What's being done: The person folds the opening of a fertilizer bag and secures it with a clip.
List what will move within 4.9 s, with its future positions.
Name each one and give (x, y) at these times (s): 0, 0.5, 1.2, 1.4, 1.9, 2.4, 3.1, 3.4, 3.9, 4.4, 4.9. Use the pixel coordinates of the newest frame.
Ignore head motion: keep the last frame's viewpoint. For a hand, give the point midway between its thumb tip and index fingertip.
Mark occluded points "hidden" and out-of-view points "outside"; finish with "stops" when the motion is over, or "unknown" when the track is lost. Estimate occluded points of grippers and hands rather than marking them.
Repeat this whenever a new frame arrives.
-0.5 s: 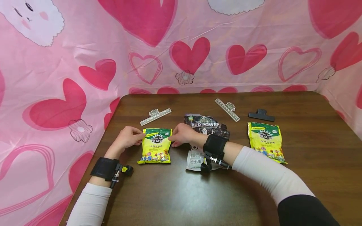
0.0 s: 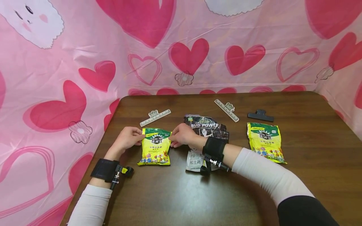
yellow and green fertilizer bag: (156, 148) (157, 143) (159, 133) (161, 131) (162, 133) (162, 134) (162, 136) stops
left hand: (141, 136) (141, 131) (140, 123) (142, 123) (143, 121) (142, 123) (148, 128) (149, 129) stops
right hand: (166, 140) (167, 133) (170, 124) (172, 124) (173, 126) (170, 126) (167, 129) (167, 130) (167, 130) stops

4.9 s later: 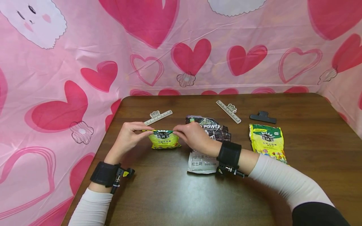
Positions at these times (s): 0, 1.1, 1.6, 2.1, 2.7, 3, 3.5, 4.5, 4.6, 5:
right hand: (170, 134) (165, 134) (157, 134) (156, 134) (157, 134) (158, 135) (161, 136) (167, 135) (168, 135) (171, 135)

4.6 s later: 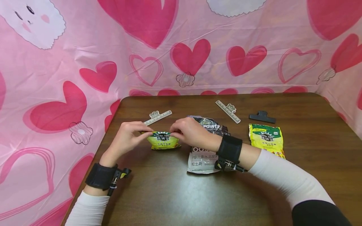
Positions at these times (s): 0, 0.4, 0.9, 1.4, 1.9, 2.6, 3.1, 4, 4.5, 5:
left hand: (150, 134) (147, 133) (147, 135) (146, 121) (147, 110) (151, 113) (153, 114) (155, 115) (154, 114) (150, 111)

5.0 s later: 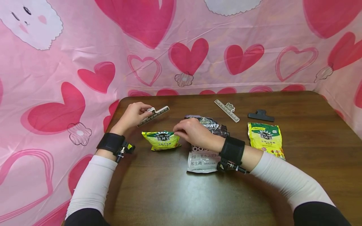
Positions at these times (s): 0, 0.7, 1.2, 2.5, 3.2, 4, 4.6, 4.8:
white piano-key pattern clip: (153, 115) (148, 112) (146, 121) (148, 131) (152, 132) (155, 132) stops
left hand: (149, 111) (142, 110) (140, 118) (145, 127) (149, 128) (152, 128) stops

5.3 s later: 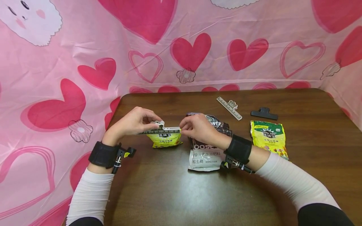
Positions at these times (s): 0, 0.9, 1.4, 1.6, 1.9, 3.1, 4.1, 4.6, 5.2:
yellow and green fertilizer bag: (166, 139) (165, 138) (162, 139) (156, 140) (153, 139) (153, 135) (153, 137) (159, 139) (159, 139)
white piano-key pattern clip: (159, 130) (157, 128) (153, 130) (146, 129) (145, 126) (149, 121) (152, 123) stops
left hand: (157, 126) (147, 130) (143, 132) (138, 132) (135, 129) (139, 123) (141, 125) (142, 119) (174, 113)
right hand: (177, 132) (176, 131) (172, 132) (167, 133) (162, 131) (162, 126) (164, 131) (167, 126) (205, 116)

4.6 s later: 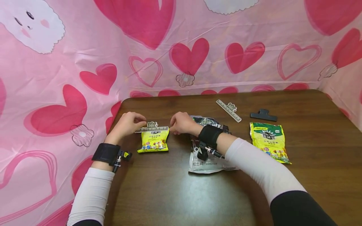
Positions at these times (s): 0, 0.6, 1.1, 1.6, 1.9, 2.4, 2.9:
left hand: (143, 122) (174, 116) (184, 121) (187, 126) stops
right hand: (167, 129) (205, 118) (231, 126) (227, 130) stops

